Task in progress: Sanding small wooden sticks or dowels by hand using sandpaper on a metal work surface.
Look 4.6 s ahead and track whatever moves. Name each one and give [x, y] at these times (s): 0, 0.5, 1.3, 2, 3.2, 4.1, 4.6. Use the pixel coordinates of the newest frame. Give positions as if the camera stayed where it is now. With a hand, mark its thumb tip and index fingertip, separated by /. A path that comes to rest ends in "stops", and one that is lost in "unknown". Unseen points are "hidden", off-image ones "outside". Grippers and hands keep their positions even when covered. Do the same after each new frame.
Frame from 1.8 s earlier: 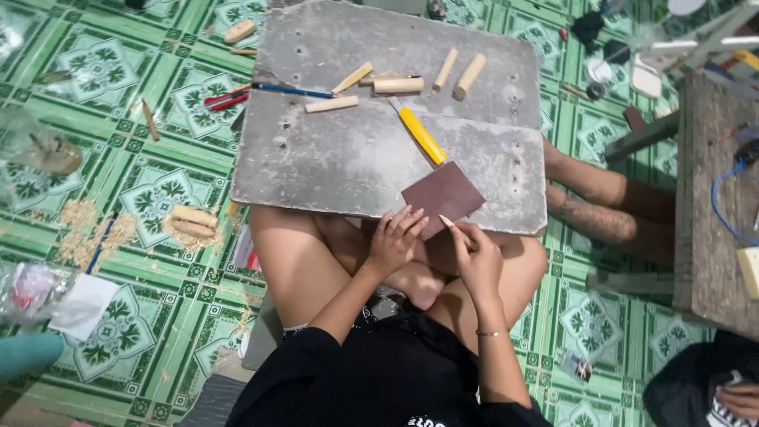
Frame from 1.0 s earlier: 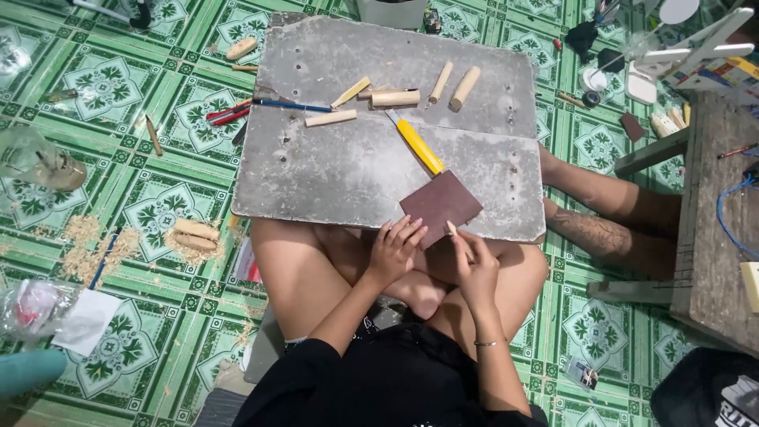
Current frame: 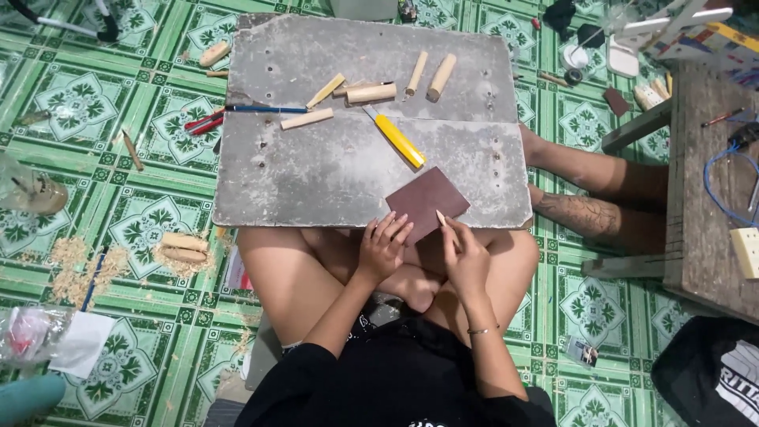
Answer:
small pointed wooden stick: [446, 225] [429, 236] [424, 241] [453, 231] [433, 243] stops
right hand: [444, 231]/[446, 224] [426, 245]/[424, 235] [423, 254]/[422, 239] [450, 239]/[453, 223] [431, 252]/[430, 237] [439, 249]/[438, 235] [437, 252]/[436, 234]

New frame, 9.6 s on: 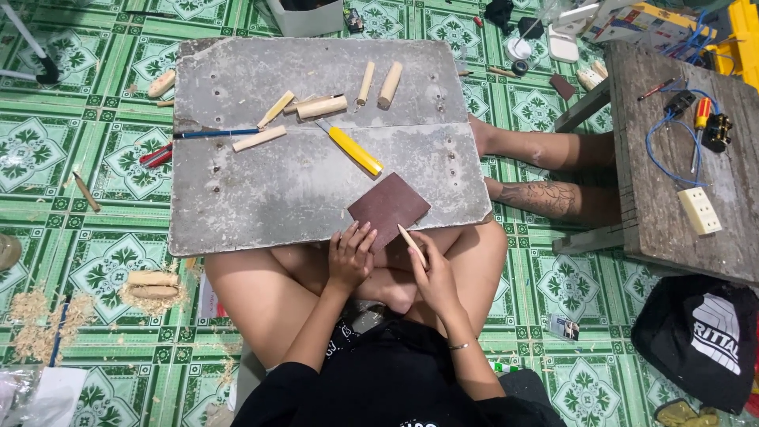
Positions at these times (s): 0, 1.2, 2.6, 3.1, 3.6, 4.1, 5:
small pointed wooden stick: [410, 242] [402, 251] [409, 248] [404, 249] [408, 253] [407, 255] [403, 258]
right hand: [411, 253]/[411, 233] [403, 259]/[407, 254] [400, 263]/[402, 258] [405, 261]/[404, 255] [407, 259]/[405, 248] [407, 262]/[403, 251] [401, 265]/[396, 253]

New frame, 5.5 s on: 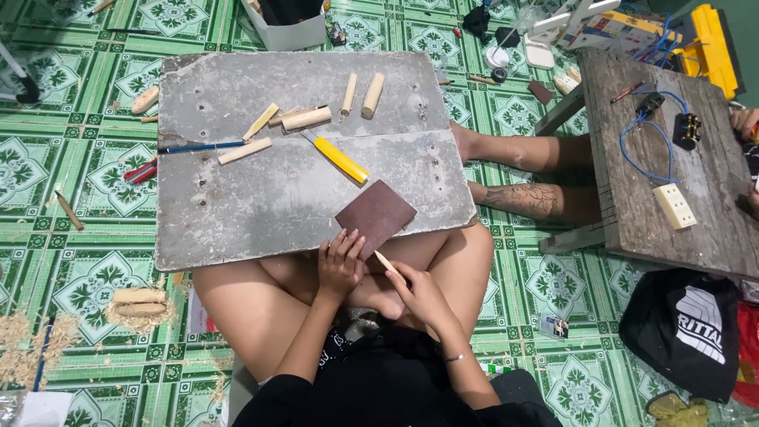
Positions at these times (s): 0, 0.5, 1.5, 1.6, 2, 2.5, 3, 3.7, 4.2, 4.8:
right hand: [387, 273]/[382, 263] [382, 283]/[374, 275] [393, 270]/[387, 268] [389, 274]/[381, 270] [381, 272]/[378, 268] [385, 278]/[378, 277] [385, 283]/[377, 281] [391, 275]/[386, 269] [394, 259]/[391, 250] [383, 263]/[383, 255]

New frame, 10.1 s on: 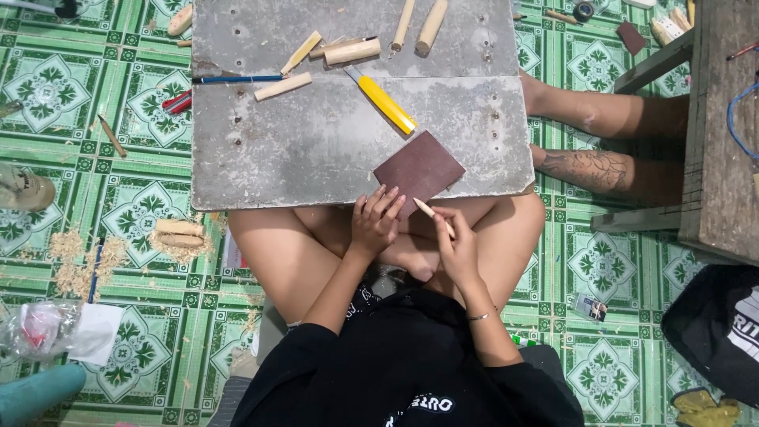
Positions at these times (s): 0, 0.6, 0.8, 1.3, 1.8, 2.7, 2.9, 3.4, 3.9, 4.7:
small pointed wooden stick: [429, 212] [438, 204] [420, 212] [434, 200] [433, 207] [414, 222] [445, 198] [418, 218] [434, 209] [442, 212]
right hand: [437, 218]/[433, 211] [436, 215]/[439, 199] [421, 226]/[421, 213] [436, 215]/[436, 202] [437, 220]/[436, 206] [416, 235]/[411, 222] [449, 215]/[446, 198] [418, 227]/[418, 218] [433, 220]/[436, 216] [441, 221]/[445, 210]

